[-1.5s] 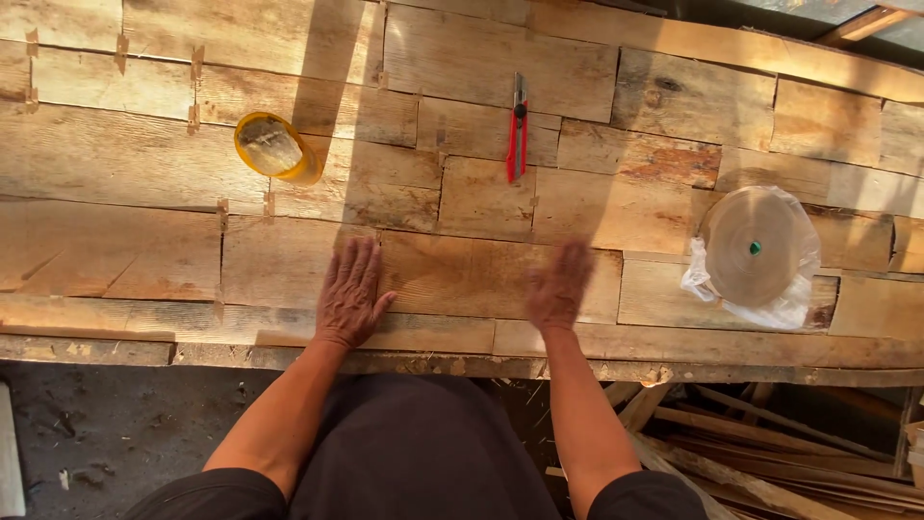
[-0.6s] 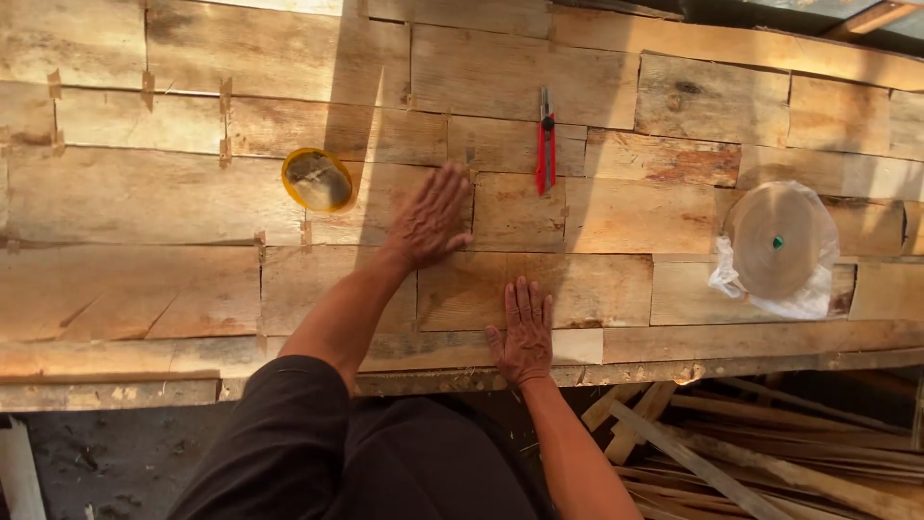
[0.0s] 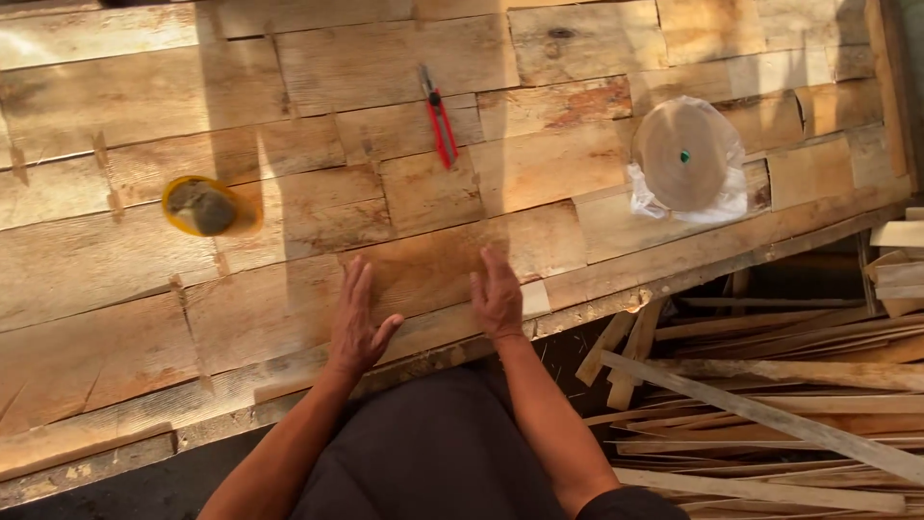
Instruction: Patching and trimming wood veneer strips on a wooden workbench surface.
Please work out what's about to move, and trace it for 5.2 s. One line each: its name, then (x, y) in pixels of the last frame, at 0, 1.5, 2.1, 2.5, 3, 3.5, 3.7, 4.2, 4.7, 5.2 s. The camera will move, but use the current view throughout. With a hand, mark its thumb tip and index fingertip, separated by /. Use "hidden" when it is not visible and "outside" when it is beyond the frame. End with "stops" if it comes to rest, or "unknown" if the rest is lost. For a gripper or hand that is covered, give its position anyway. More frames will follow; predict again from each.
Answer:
brown paper tape roll in a plastic bag: (684, 156) (684, 156) (677, 147) (681, 148) (696, 141) (696, 141) (696, 141) (694, 139) (682, 151) (676, 156)
strip of perforated brown tape: hidden hidden hidden hidden hidden (696, 120) (687, 120) (653, 91) (601, 99) (557, 130)
left hand: (404, 315)/(366, 264) (600, 282)/(593, 248) (592, 283)/(588, 249) (607, 273)/(595, 239) (669, 230)/(645, 210) (651, 126)/(642, 157) (654, 137)/(648, 140) (633, 86)/(627, 83) (564, 95)/(559, 90) (521, 148)/(502, 150)
right hand: (474, 270)/(485, 244) (666, 229)/(666, 235) (667, 209)/(665, 214) (671, 209)/(673, 212) (781, 185)/(774, 190) (652, 205)/(661, 200) (650, 200)/(685, 199) (634, 170)/(689, 126) (664, 210)/(683, 157) (665, 219)/(682, 163)

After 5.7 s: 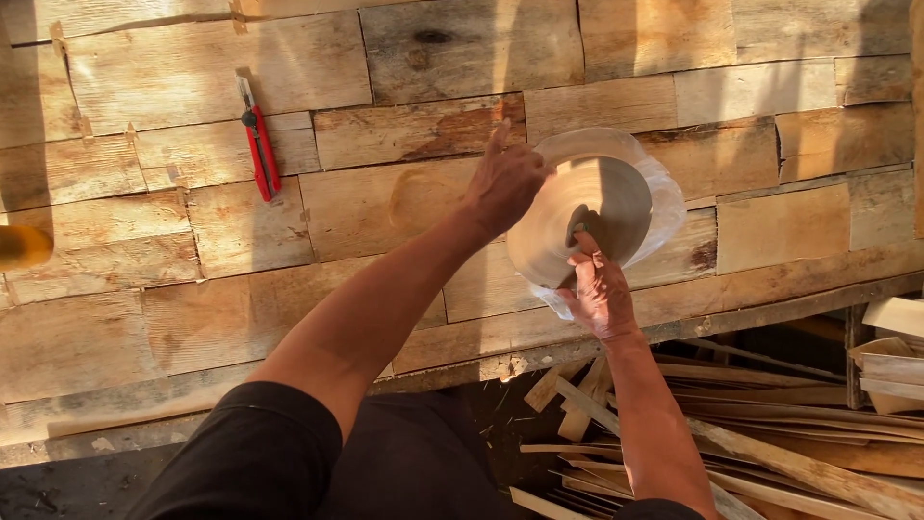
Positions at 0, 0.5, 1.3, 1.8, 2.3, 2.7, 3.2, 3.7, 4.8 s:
strip of perforated brown tape: (404, 188) (411, 187) (402, 202) (410, 225) (440, 254) (406, 279) (292, 360) (106, 326) outside
left hand: (543, 172)/(556, 172) (504, 173)/(508, 173) (425, 242)/(421, 245) (447, 278)/(450, 277) (471, 279)/(471, 288) (395, 318)/(399, 309) (274, 321)/(265, 324) (111, 307)/(106, 307) outside
right hand: (559, 294)/(574, 258) (565, 295)/(572, 261) (564, 293)/(570, 249) (448, 282)/(445, 265) (468, 294)/(471, 297) (493, 276)/(504, 264) (271, 343)/(291, 301) (86, 383)/(82, 335) outside

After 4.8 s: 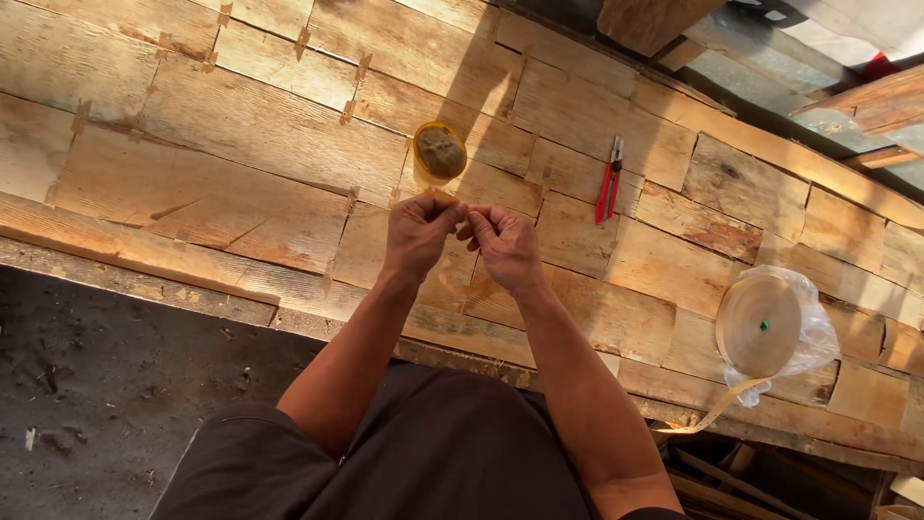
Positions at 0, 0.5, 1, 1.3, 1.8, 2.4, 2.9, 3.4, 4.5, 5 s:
strip of perforated brown tape: (450, 202) (430, 160) (437, 169) (468, 194) (436, 145) (485, 219) (457, 188) (401, 161) (270, 136) (306, 181)
left hand: (464, 206)/(465, 211) (431, 166)/(386, 143) (445, 165)/(394, 149) (442, 164)/(393, 149) (436, 177)/(395, 152) (425, 164)/(392, 162) (434, 181)/(434, 182) (419, 158)/(420, 167) (117, 114)/(100, 136) (348, 212)/(334, 203)
right hand: (470, 213)/(461, 222) (448, 179)/(446, 187) (457, 183)/(457, 195) (495, 217)/(496, 230) (461, 167)/(459, 179) (514, 218)/(514, 229) (484, 188)/(481, 197) (448, 192)/(450, 148) (420, 221)/(442, 157) (445, 218)/(459, 177)

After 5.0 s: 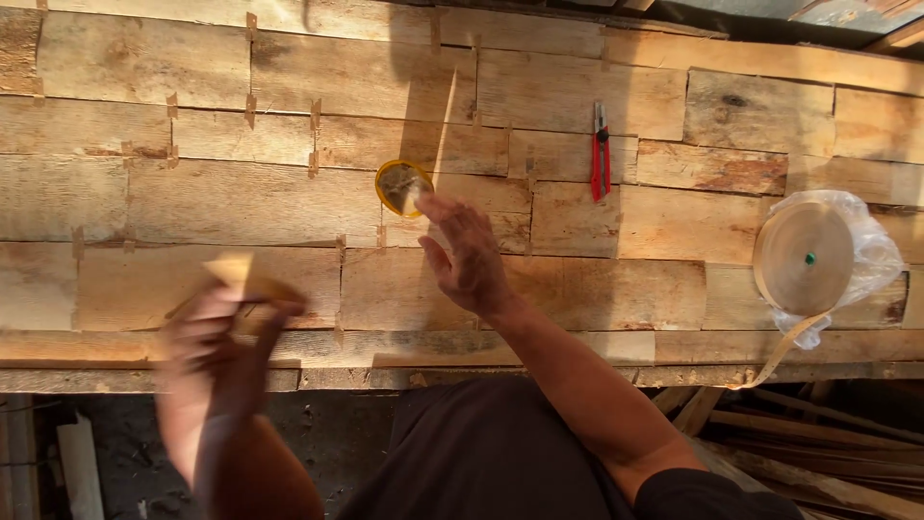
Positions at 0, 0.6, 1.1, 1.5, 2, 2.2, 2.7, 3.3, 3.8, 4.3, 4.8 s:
strip of perforated brown tape: (245, 282) (507, 247) (524, 208) (523, 176) (515, 173) (516, 174) (513, 176) (513, 174) (506, 188) (517, 207) (491, 225)
left hand: (297, 299)/(282, 291) (520, 252)/(504, 274) (534, 214)/(511, 215) (527, 176)/(528, 191) (512, 176)/(515, 186) (513, 177)/(517, 187) (513, 183)/(516, 188) (515, 178)/(518, 191) (511, 186)/(510, 197) (564, 203)/(559, 195) (546, 269)/(546, 263)
right hand: (420, 244)/(421, 204) (518, 235)/(515, 207) (536, 189)/(541, 172) (528, 154)/(532, 134) (517, 154)/(521, 133) (515, 154)/(520, 134) (515, 153)/(528, 133) (515, 176)/(526, 136) (508, 180)/(519, 134) (511, 179)/(518, 128) (518, 97)/(502, 110)

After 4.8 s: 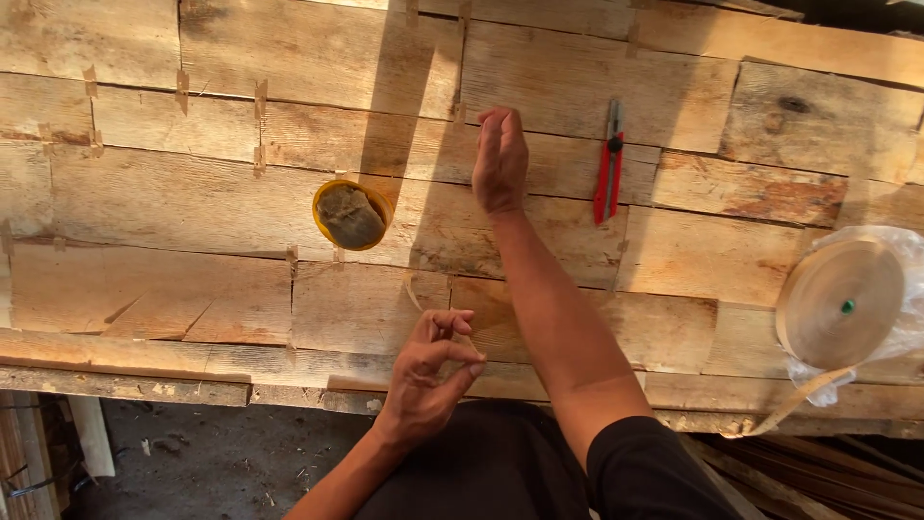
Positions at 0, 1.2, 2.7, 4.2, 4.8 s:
red utility knife: (609, 163) (609, 163) (598, 179) (747, 258) (747, 258)
strip of perforated brown tape: (426, 306) (381, 386) (397, 516) (535, 318) (530, 305)
left hand: (483, 368)/(482, 365) (356, 415)/(355, 408) (382, 471)/(379, 469) (535, 322)/(536, 320) (532, 308)/(513, 289)
right hand: (496, 118)/(483, 125) (398, 397)/(395, 364) (580, 214)/(610, 202) (538, 325)/(544, 311) (537, 303)/(549, 293)

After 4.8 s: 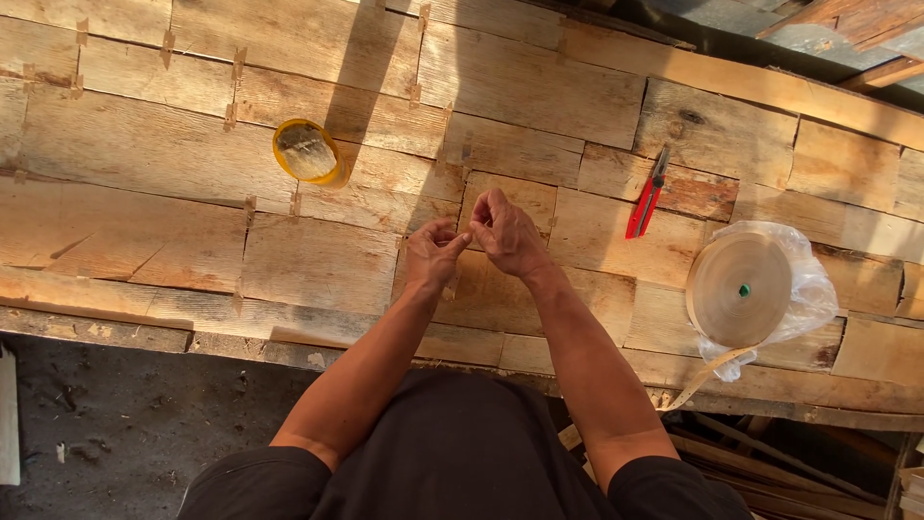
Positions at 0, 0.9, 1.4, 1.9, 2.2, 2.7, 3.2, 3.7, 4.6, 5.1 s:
strip of perforated brown tape: (466, 231) (460, 207) (458, 206) (451, 209) (460, 214) (432, 254) (351, 285) (474, 270) (558, 304) (584, 251)
left hand: (468, 234)/(453, 222) (456, 209)/(446, 222) (456, 211)/(447, 223) (456, 214)/(450, 225) (464, 212)/(469, 226) (439, 254)/(438, 244) (342, 318)/(312, 285) (476, 283)/(432, 222) (547, 256)/(551, 251) (578, 259)/(569, 262)
right hand: (472, 226)/(483, 215) (458, 193)/(467, 176) (453, 190)/(482, 163) (454, 206)/(482, 173) (451, 208)/(478, 174) (449, 189)/(473, 171) (464, 140)/(454, 148) (513, 234)/(510, 222) (576, 318)/(590, 313) (600, 239)/(620, 222)

